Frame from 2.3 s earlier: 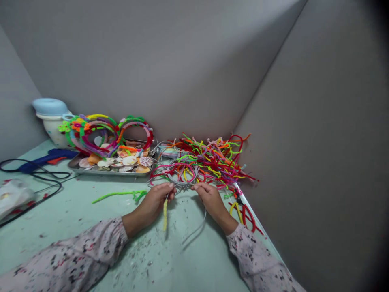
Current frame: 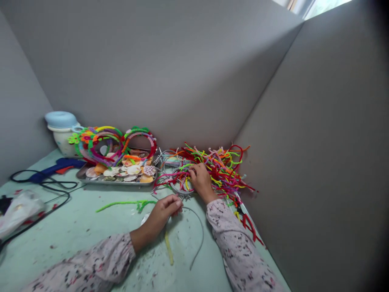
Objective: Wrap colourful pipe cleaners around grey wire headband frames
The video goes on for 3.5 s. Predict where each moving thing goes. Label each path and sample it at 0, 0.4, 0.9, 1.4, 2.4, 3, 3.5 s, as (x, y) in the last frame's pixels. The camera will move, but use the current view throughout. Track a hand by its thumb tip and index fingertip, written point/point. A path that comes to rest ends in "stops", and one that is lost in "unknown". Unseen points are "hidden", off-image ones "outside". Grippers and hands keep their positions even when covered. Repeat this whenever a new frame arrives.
bundle of colourful pipe cleaners: (214, 169) (214, 169) (214, 168) (210, 167) (207, 158) (225, 143) (231, 138)
curved pink pipe cleaner: hidden hidden hidden hidden (181, 163) (180, 164) (186, 172)
left hand: (181, 202)/(181, 210) (192, 185)/(190, 187) (190, 175)/(189, 168) (190, 174)/(189, 169) (220, 160)/(215, 159) (195, 161)/(196, 163) (201, 184)/(199, 183)
right hand: (191, 170)/(189, 169) (191, 170)/(190, 167) (199, 175)/(195, 169) (216, 174)/(217, 162) (216, 165)/(210, 158) (232, 155)/(228, 147) (238, 152)/(233, 140)

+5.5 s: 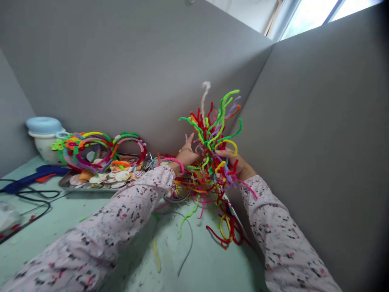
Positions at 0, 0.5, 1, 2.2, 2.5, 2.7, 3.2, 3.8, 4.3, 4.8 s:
bundle of colourful pipe cleaners: (214, 146) (222, 150) (197, 145) (166, 133) (176, 137) (187, 141) (193, 151) (188, 152) (177, 149) (186, 156)
curved pink pipe cleaner: (173, 161) (164, 160) (168, 171) (141, 170) (147, 174) (149, 176) (149, 176) (161, 176) (156, 177) (155, 183)
left hand: (204, 156)/(202, 140) (179, 152)/(179, 154) (209, 153)/(211, 155) (167, 129)/(172, 131) (184, 137)/(187, 138) (192, 144)/(195, 146) (191, 150)/(189, 152) (204, 157)/(202, 161) (192, 151)/(190, 154) (201, 168)/(198, 163)
right hand: (216, 153)/(210, 149) (222, 156)/(223, 152) (199, 158)/(204, 135) (214, 175)/(218, 162) (193, 154)/(205, 134) (187, 158)/(186, 143) (202, 156)/(199, 151) (188, 164)/(183, 155) (190, 166)/(197, 148) (193, 160)/(192, 159)

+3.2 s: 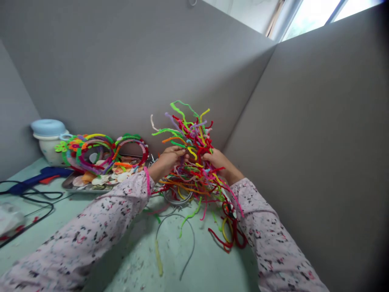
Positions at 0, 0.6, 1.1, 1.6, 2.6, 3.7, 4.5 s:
bundle of colourful pipe cleaners: (193, 152) (188, 154) (176, 150) (186, 158) (188, 163) stops
curved pink pipe cleaner: (148, 178) (160, 179) (154, 180) (153, 185) (152, 191) stops
left hand: (191, 152)/(189, 154) (204, 159)/(202, 162) (191, 153)/(190, 155) (201, 170)/(198, 165) (194, 181)/(191, 174) (199, 180)/(201, 170) (199, 174)/(198, 170)
right hand: (202, 158)/(199, 152) (187, 165)/(183, 157) (189, 168)/(198, 149) (192, 161)/(192, 160) (191, 171)/(194, 168) (195, 171)/(194, 171) (201, 166)/(200, 168)

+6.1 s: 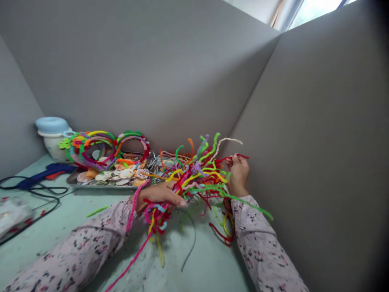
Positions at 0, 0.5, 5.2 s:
bundle of colourful pipe cleaners: (177, 187) (167, 190) (172, 181)
curved pink pipe cleaner: (135, 201) (119, 206) (78, 230)
left hand: (186, 206)/(184, 198) (171, 207)/(162, 206) (172, 194)/(180, 183)
right hand: (234, 153)/(234, 157) (239, 142)/(238, 142) (174, 179)/(171, 179)

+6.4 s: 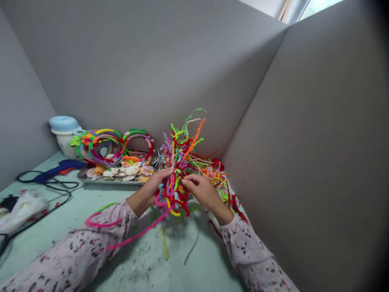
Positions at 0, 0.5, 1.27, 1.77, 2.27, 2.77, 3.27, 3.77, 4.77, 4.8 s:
bundle of colourful pipe cleaners: (176, 172) (180, 177) (179, 172) (180, 174) (178, 180) (181, 173) (181, 177) (182, 178) (188, 174) (191, 171)
curved pink pipe cleaner: (91, 222) (90, 224) (89, 227) (91, 229) (87, 226) (87, 226) (88, 227) (89, 228) (90, 231) (90, 232)
right hand: (183, 182)/(181, 184) (192, 177)/(187, 179) (185, 177)/(182, 176) (185, 178)/(185, 180) (189, 188)/(182, 187) (187, 183)/(184, 181) (189, 182)/(185, 184) (192, 171)/(192, 175) (189, 175)/(187, 172) (192, 171)/(190, 167)

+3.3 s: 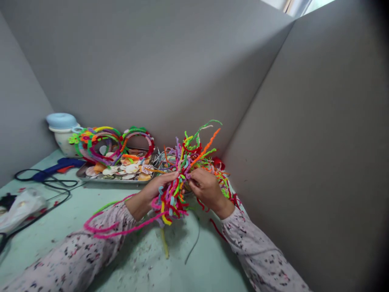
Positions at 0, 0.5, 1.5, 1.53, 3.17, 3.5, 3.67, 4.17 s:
bundle of colourful pipe cleaners: (181, 176) (182, 177) (188, 172) (191, 169) (207, 142) (204, 154) (202, 155) (202, 159)
curved pink pipe cleaner: (87, 226) (88, 227) (89, 231) (89, 231) hidden (186, 164) (184, 163) (177, 199)
left hand: (181, 175)/(185, 173) (181, 178)/(186, 175) (189, 187)/(191, 171) (187, 184)/(189, 169) unknown
right hand: (190, 181)/(185, 182) (193, 169)/(193, 174) (189, 174)/(187, 170) (193, 169)/(190, 166) (215, 145)/(213, 143) (209, 157)/(208, 155) (210, 157)/(207, 154) (222, 189)/(218, 184)

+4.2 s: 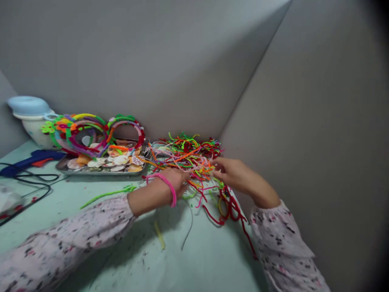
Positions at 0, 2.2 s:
curved pink pipe cleaner: (170, 185) (157, 222)
left hand: (186, 189)/(189, 185) (186, 219)/(189, 220)

